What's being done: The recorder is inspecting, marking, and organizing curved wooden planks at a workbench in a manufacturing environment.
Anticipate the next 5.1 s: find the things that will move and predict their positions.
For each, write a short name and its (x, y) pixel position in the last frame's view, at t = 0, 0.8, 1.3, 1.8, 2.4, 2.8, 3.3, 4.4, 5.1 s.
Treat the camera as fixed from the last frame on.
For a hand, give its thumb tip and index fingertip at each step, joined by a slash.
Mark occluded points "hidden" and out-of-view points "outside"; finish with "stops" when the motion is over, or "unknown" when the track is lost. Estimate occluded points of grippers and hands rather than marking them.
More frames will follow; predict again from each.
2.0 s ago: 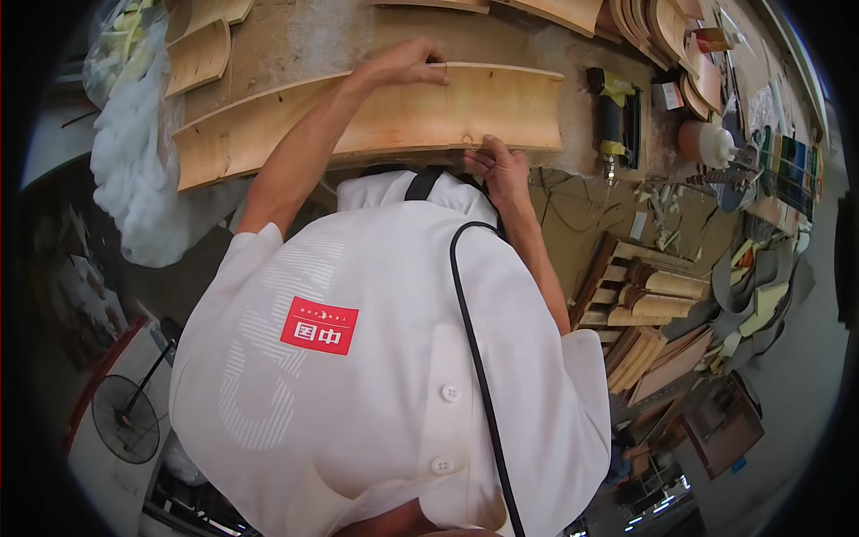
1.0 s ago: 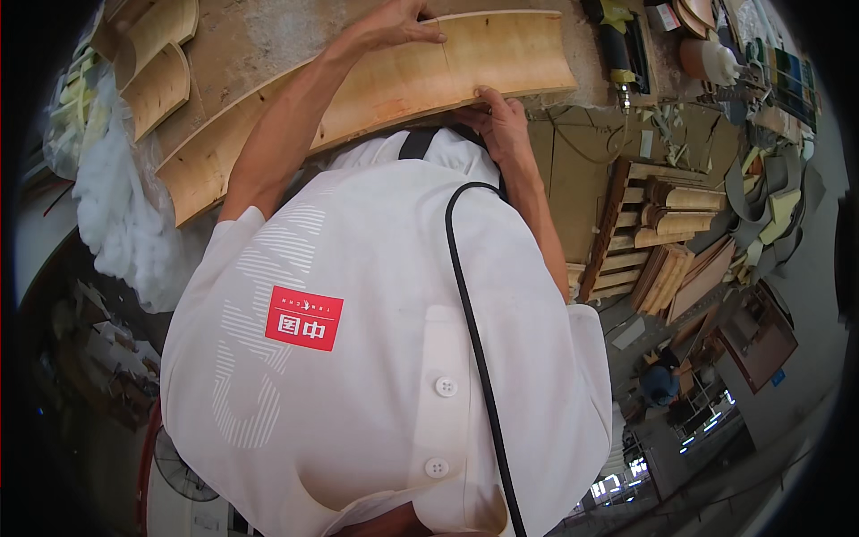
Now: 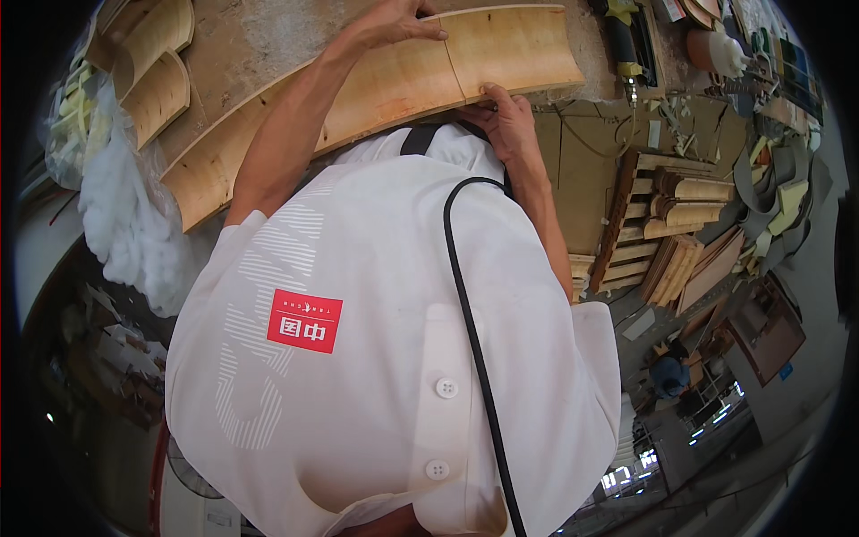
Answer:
left hand: (444, 34)/(413, 27) (439, 38)/(433, 24) (443, 39)/(431, 23) (442, 33)/(424, 30) (440, 38)/(434, 25) (444, 38)/(435, 25) (442, 37)/(437, 24) (441, 31)/(440, 20) (446, 26)/(436, 13)
right hand: (490, 85)/(473, 88) (471, 94)/(467, 92) (467, 96)/(465, 97) (483, 89)/(472, 103) (483, 87)/(468, 102) (469, 91)/(463, 101) (461, 95)/(458, 109) (484, 89)/(459, 104) (480, 87)/(459, 106)

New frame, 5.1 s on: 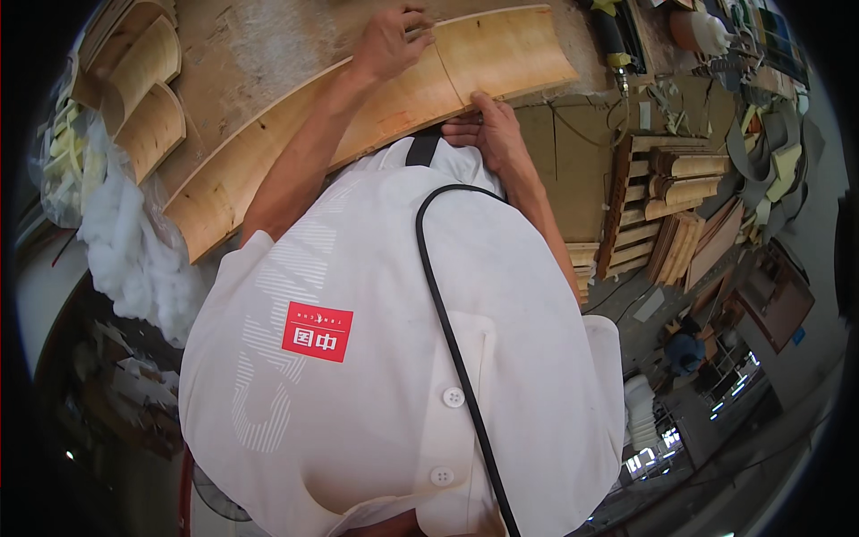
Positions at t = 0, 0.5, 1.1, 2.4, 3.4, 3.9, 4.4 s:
left hand: (439, 34)/(427, 21) (448, 117)/(454, 104) (448, 110)/(452, 102) (443, 43)/(410, 37) (442, 42)/(416, 38) (440, 44)/(415, 40) (442, 44)/(424, 41)
right hand: (477, 92)/(457, 112) (477, 96)/(458, 108) (482, 107)/(471, 115) (471, 97)/(460, 101) (463, 101)/(455, 106) (462, 104)/(458, 106) (484, 99)/(465, 107)

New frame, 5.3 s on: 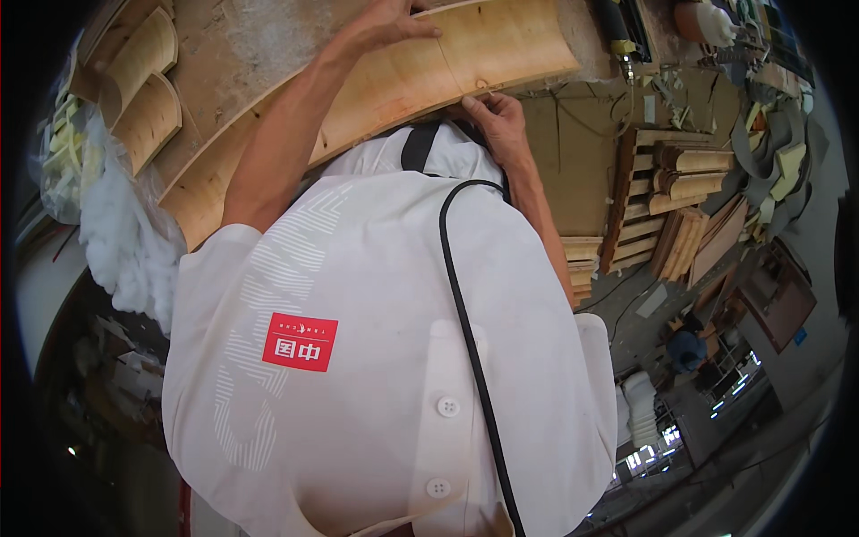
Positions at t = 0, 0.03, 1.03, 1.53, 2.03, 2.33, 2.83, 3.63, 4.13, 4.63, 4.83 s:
left hand: (438, 29)/(416, 26) (438, 30)/(416, 27) (438, 38)/(431, 24) (424, 41)/(416, 32) (416, 46)/(404, 34) (420, 43)/(407, 29) (425, 43)/(407, 24) (431, 43)/(413, 28) (434, 38)/(420, 27) (438, 37)/(425, 30) (434, 30)/(421, 30)
right hand: (466, 101)/(460, 104) (467, 102)/(461, 104) (468, 108)/(463, 109) (451, 105)/(443, 110) (449, 114)/(441, 119) (449, 113)/(443, 118) (455, 114)/(447, 117) (472, 99)/(460, 104) (478, 91)/(472, 96) stops

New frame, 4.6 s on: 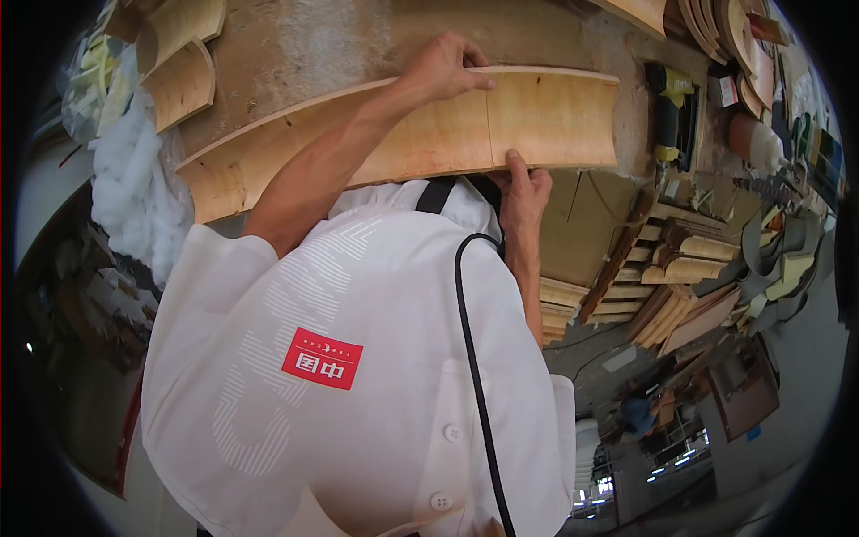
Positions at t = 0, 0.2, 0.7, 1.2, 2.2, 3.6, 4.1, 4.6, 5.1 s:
long curved wooden plank: (342, 136) (342, 132) (349, 135) (348, 133) (344, 133) (344, 131) (338, 134) (338, 134) (324, 137)
left hand: (492, 87)/(481, 72) (490, 77)/(477, 71) (486, 74)/(474, 67) (486, 73)/(471, 64) (492, 75)/(477, 63) (478, 73)/(472, 57) (479, 80)/(471, 64) (484, 88)/(476, 69) (487, 80)/(485, 65)
right hand: (513, 152)/(507, 152) (518, 151)/(507, 149) (491, 164)/(497, 149) (490, 163)/(494, 149) (506, 154)/(495, 148) (484, 158)/(488, 145) (487, 166)/(487, 160) (500, 166)/(504, 182) (499, 88)/(489, 63)

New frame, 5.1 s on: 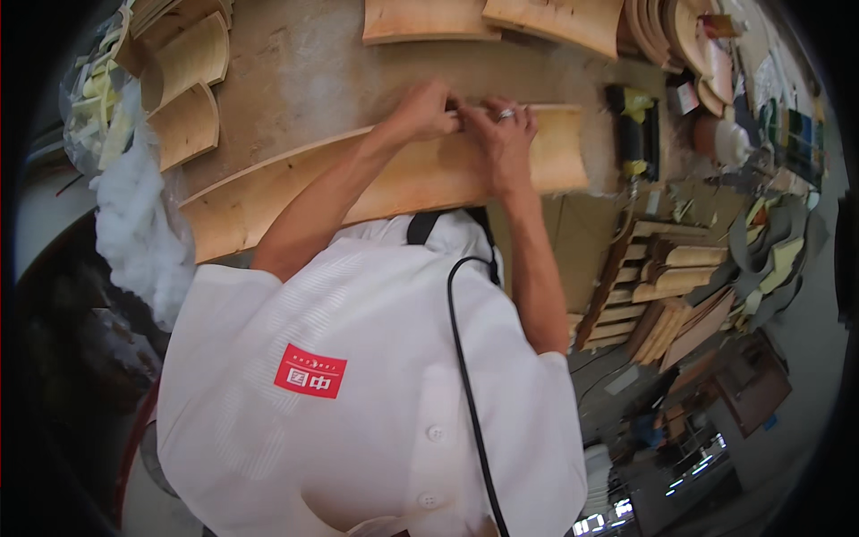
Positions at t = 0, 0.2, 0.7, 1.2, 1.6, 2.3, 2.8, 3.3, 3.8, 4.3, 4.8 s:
short curved wooden piece with edge knot: (530, 150) (533, 152) (525, 152) (519, 154) (520, 151) (521, 151) (521, 150) (522, 153) (521, 148) (525, 152) (540, 130)
left hand: (465, 124)/(463, 110) (464, 127)/(460, 114) (462, 129)/(455, 113) (450, 133)/(441, 118) (451, 129)/(442, 115) (456, 128)/(448, 112) (456, 130)/(452, 114) (460, 131)/(451, 111) (456, 125)/(442, 110) (461, 133)/(449, 119) (465, 130)/(452, 110)
right hand: (476, 130)/(466, 108) (476, 134)/(463, 112) (545, 169)/(560, 160) (516, 192)/(498, 209) (491, 193)/(480, 198) (466, 205)/(470, 200) (468, 209)/(472, 197) (468, 210)/(472, 199) (467, 206)/(472, 193) (496, 186)/(489, 189) (513, 161)/(503, 164)

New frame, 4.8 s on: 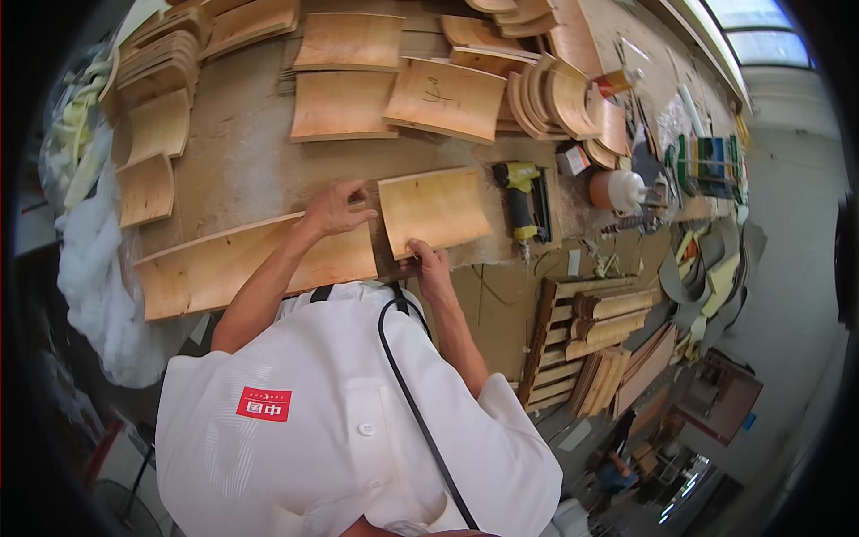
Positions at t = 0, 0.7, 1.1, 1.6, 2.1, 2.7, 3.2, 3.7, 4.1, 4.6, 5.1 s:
short curved wooden piece with edge knot: (434, 211) (441, 178) stops
short curved wooden piece with dark knot: (572, 99) (572, 99) (572, 99) (567, 97) (579, 110) (579, 155) (439, 273) (432, 235) (420, 246) stops
left hand: (371, 216)/(361, 199) (367, 213)/(355, 199) (355, 197)/(358, 194) (351, 192)/(356, 194) (347, 189)/(351, 192) (352, 190)/(353, 194) (369, 213)/(370, 203) (373, 219)/(375, 207) (375, 221)/(375, 207) (374, 217)/(373, 204) (383, 217)/(372, 207)
right hand: (413, 240)/(407, 244) (419, 205)/(412, 219) (588, 152)/(561, 158) (584, 118)/(572, 130) (568, 126)/(565, 127) (554, 180)/(553, 166) (433, 303)/(445, 289) (421, 249)/(433, 245) (405, 269)/(415, 266) (395, 273)/(401, 272) (396, 273)/(398, 268)

